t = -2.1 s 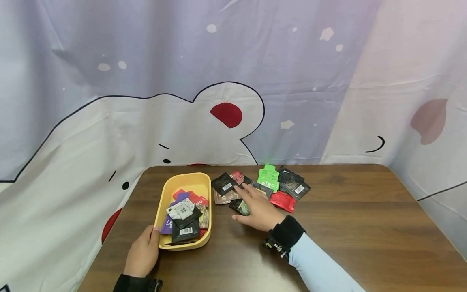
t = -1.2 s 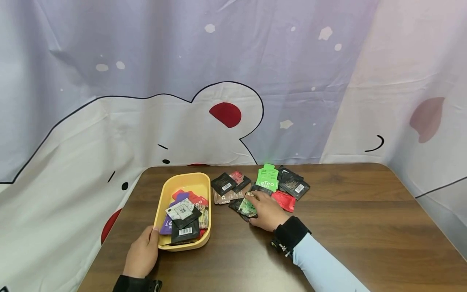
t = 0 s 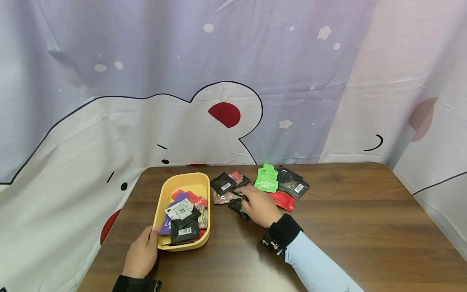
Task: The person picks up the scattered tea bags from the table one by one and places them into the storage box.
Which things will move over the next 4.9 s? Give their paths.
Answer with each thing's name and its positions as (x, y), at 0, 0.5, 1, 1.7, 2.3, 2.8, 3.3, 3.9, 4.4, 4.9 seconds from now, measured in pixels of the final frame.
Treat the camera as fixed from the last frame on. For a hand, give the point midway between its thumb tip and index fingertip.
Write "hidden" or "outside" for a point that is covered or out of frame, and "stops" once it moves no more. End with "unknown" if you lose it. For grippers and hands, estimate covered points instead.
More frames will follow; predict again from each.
black tea bag with green label: (239, 194) (211, 196) (185, 203) (171, 211) (184, 211) stops
right hand: (240, 196) (212, 198) (186, 205) (174, 213) (168, 213) (179, 211) (200, 207) (234, 202) (243, 204) (250, 207)

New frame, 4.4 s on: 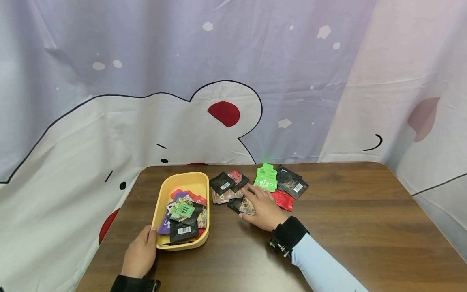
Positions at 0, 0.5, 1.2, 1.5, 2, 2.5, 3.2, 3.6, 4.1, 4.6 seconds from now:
black tea bag with yellow label: (249, 204) (250, 204) (250, 197) (243, 192) (214, 197) (186, 209) (181, 212) (191, 221) stops
right hand: (242, 203) (249, 207) (249, 198) (240, 192) (210, 198) (183, 211) (176, 213) (168, 216) (171, 215) (182, 212)

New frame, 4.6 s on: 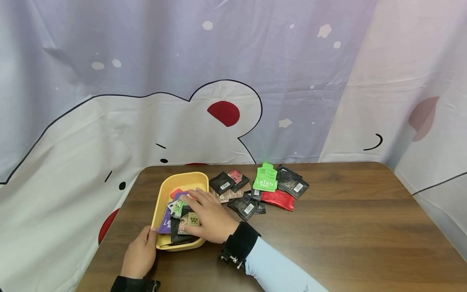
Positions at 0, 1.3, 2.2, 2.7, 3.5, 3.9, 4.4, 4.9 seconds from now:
red foil tea bag: (279, 200) (279, 200) (273, 200) (271, 195) (245, 194) (224, 199) (194, 206) (178, 215)
right hand: (181, 213) (260, 195) (272, 198) (270, 195) (245, 196) (224, 200) (193, 208) (177, 218)

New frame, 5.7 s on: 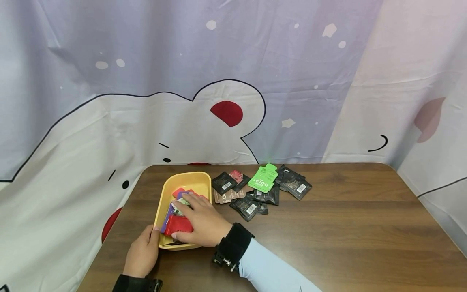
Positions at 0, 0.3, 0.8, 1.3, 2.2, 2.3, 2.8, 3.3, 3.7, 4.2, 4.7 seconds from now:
black tea bag with printed text: (296, 187) (296, 187) (296, 187) (296, 187) (296, 187) (293, 185) (293, 185) (293, 182) (295, 175) (279, 168) (250, 172)
right hand: (173, 220) (176, 218) (196, 207) (234, 194) (291, 185) (292, 186) (294, 186) (297, 183) (300, 177) (283, 168) (252, 171)

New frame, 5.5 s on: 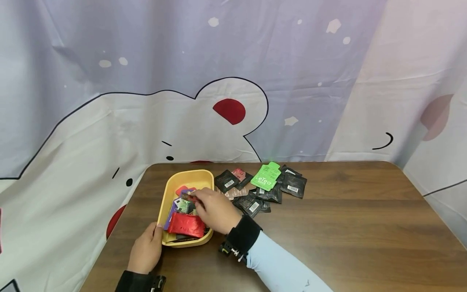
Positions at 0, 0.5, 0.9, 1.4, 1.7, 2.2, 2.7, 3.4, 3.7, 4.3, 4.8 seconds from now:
black tea bag with printed text: (190, 198) (184, 205) (189, 218) (195, 219) stops
black tea bag with barcode: (293, 186) (293, 186) (293, 186) (293, 186) (293, 186) (293, 186) (293, 186) (293, 186) (291, 185) (289, 181) (288, 178)
right hand: (193, 202) (187, 209) (181, 207) (186, 205) (197, 201) (229, 188) (268, 178) (288, 185) (291, 186) (295, 181) (293, 179)

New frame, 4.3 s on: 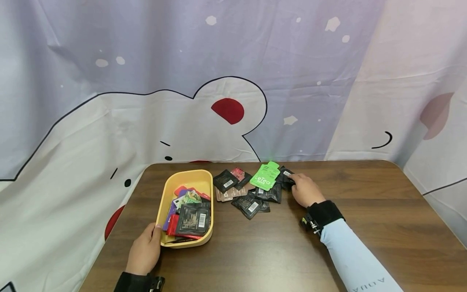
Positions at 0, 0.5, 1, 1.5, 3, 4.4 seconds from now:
black tea bag with barcode: (288, 181) (287, 178) (273, 177) (234, 183) (192, 209) (192, 209)
right hand: (294, 180) (293, 178) (275, 177) (237, 185) (178, 212) (234, 183)

